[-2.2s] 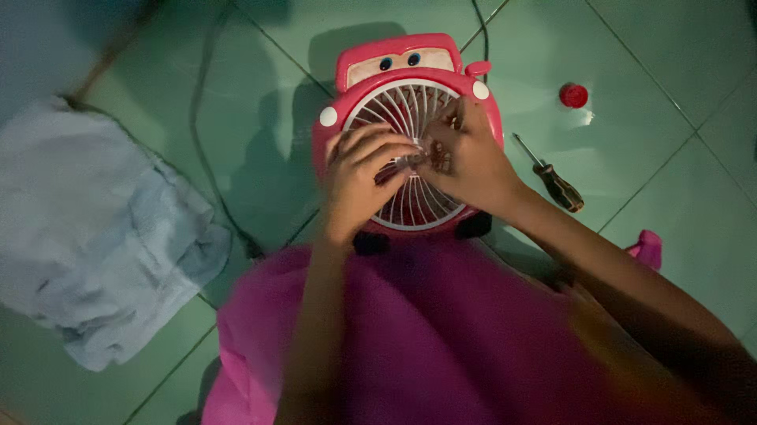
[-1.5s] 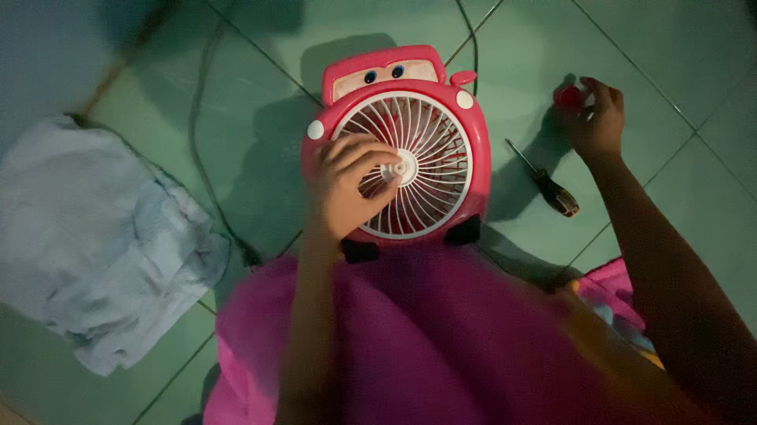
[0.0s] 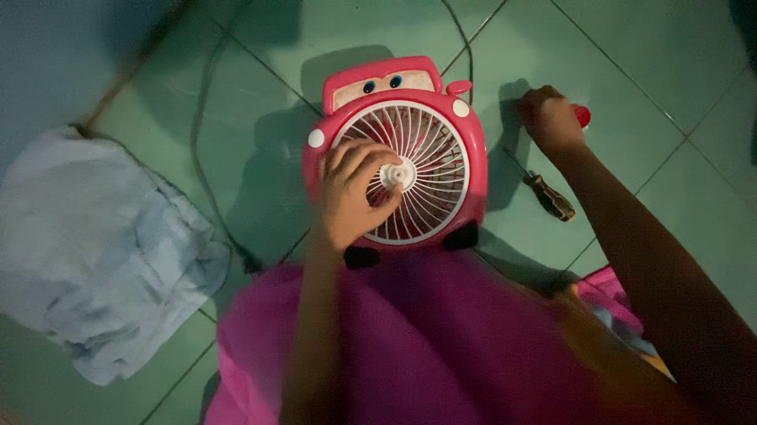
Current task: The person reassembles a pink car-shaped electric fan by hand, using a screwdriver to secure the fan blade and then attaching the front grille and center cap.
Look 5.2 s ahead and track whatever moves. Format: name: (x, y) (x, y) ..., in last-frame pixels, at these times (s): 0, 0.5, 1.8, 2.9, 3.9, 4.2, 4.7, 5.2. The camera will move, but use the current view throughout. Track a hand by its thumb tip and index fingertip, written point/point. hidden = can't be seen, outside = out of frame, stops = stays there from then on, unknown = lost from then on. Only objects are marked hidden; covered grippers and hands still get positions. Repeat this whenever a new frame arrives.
black and yellow screwdriver: (543, 190) (543, 190) (543, 190) (501, 205) (496, 170) (510, 158) (499, 131) (480, 132)
tiny metal screw: hidden hidden hidden (413, 187) (407, 169) hidden hidden hidden
left hand: (399, 185)/(395, 161) (400, 182)/(391, 153) (449, 213)/(454, 199) (390, 188)/(394, 180) (384, 179)/(383, 168) (389, 189)/(376, 142) (405, 187)/(394, 166) (402, 185)/(397, 167)
right hand: (524, 110)/(526, 103) (520, 98)/(531, 91) (494, 186)/(480, 198) (504, 220)/(508, 200) (525, 175)/(519, 159) (553, 150)/(544, 159) (515, 121)/(526, 111) (476, 141)/(495, 114)

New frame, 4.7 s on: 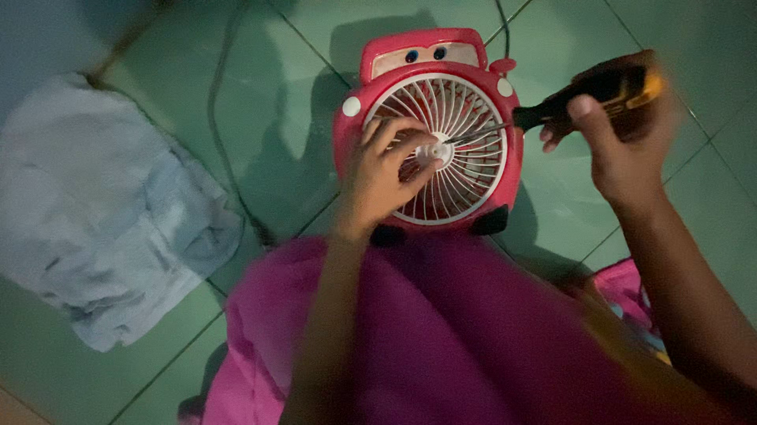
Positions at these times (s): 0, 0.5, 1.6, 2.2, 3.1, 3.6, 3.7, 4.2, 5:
black and yellow screwdriver: (554, 110) (535, 109) (495, 135) (494, 139) (506, 122) (575, 107) (574, 107) (588, 105) (587, 107)
left hand: (439, 165)/(430, 141) (434, 162)/(432, 143) (436, 161)/(429, 148) (435, 161)/(428, 146) (436, 160)/(429, 141) (448, 164)/(440, 141) (448, 164)/(442, 146) stops
right hand: (576, 100)/(585, 91) (531, 119)/(554, 91) (484, 161)/(525, 126) (485, 165)/(515, 126) (497, 138)/(536, 82) (612, 86)/(645, 56) (612, 83)/(644, 51) (632, 88)/(660, 51) (628, 90)/(655, 53)

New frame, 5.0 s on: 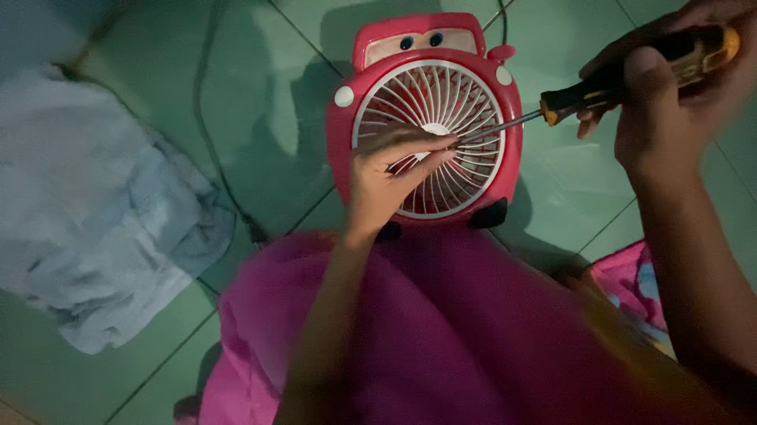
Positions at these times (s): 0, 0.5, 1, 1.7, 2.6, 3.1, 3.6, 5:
black and yellow screwdriver: (591, 93) (579, 99) (542, 92) (528, 102) (486, 104) (487, 113) (496, 122) (481, 116)
tiny metal screw: (455, 143) (450, 143) (436, 143) (442, 142) hidden hidden hidden hidden
left hand: (446, 156)/(446, 136) (442, 156)/(441, 136) (436, 153)/(422, 113) (436, 155)/(426, 123) (433, 150)/(427, 129) stops
right hand: (635, 75)/(663, 36) (610, 90)/(653, 48) (567, 68)/(614, 32) (546, 92)/(589, 51) (466, 110)/(510, 63) (469, 121)/(509, 70) (476, 123)/(523, 79) (461, 127)/(498, 80)

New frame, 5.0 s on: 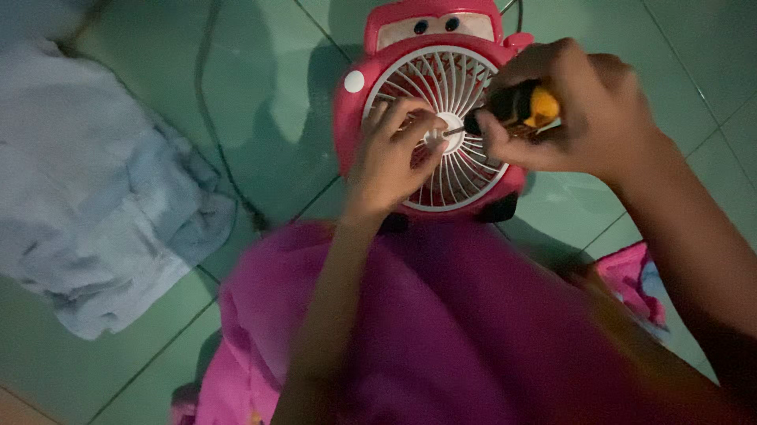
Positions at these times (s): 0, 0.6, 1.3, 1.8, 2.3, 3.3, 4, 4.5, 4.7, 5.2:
black and yellow screwdriver: (502, 112) (506, 107) (497, 104) (471, 118) (472, 126) (491, 120) (477, 120) (478, 122) (480, 122) (494, 116)
left hand: (443, 146)/(438, 128) (451, 152)/(441, 105) (443, 153)/(432, 142) (446, 151)/(434, 140) (443, 147)/(435, 136) (447, 149)/(437, 140) (449, 150)/(437, 140) (451, 150)/(441, 135) (449, 152)/(439, 137) (450, 150)/(436, 138)
right hand: (479, 124)/(522, 75) (492, 139)/(523, 66) (493, 117)/(542, 64) (501, 120)/(547, 92) (499, 139)/(497, 83) (560, 113)/(577, 94) (519, 125)/(574, 115) (499, 114)/(520, 79) (580, 101)/(558, 82) (535, 111)/(528, 78)

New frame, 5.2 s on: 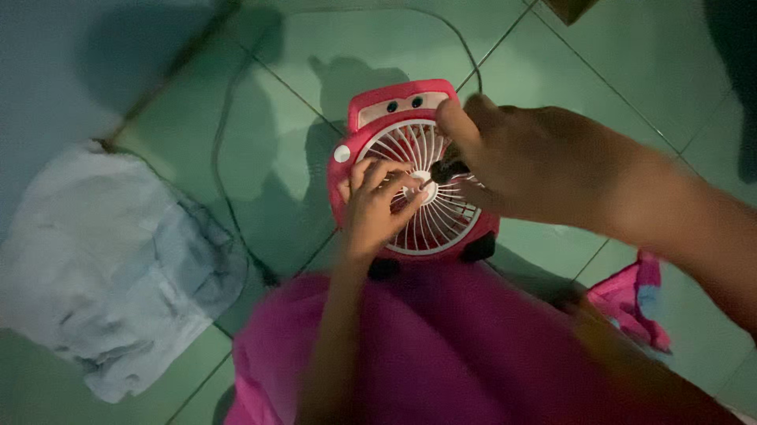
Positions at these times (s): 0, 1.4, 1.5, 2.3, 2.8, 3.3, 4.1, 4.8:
black and yellow screwdriver: (448, 170) (441, 176) (444, 178) (445, 175) (446, 172) (452, 176) (443, 180) (440, 183)
right hand: (481, 164)/(470, 140) (475, 185)/(476, 151) (477, 194)/(488, 161) (472, 220)/(459, 172) (461, 193)/(476, 156) (461, 201)/(480, 157) (470, 196)/(474, 145) (462, 176)/(479, 141)

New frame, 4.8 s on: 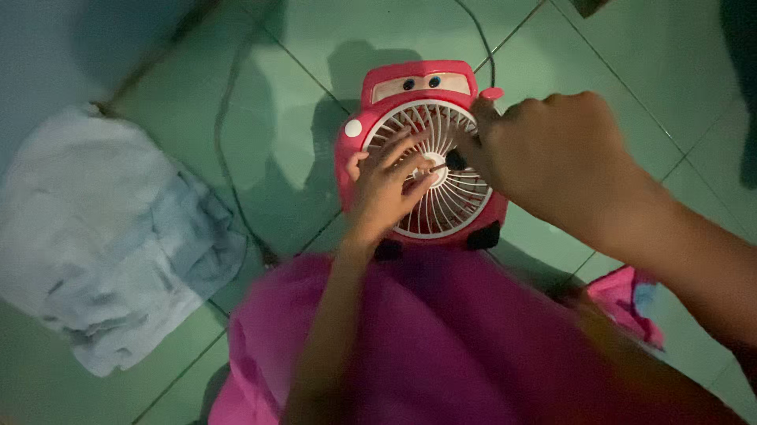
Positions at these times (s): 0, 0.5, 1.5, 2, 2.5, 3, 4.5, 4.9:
black and yellow screwdriver: (459, 158) (473, 152) (469, 145) (462, 148) (459, 154) (477, 149) (463, 155) (460, 153)
right hand: (483, 152)/(503, 116) (522, 152)/(495, 116) (496, 159)/(501, 120) (478, 161)/(486, 105) (508, 160)/(492, 140) (508, 174)/(509, 116) (513, 148)/(500, 128) (465, 154)/(511, 131)

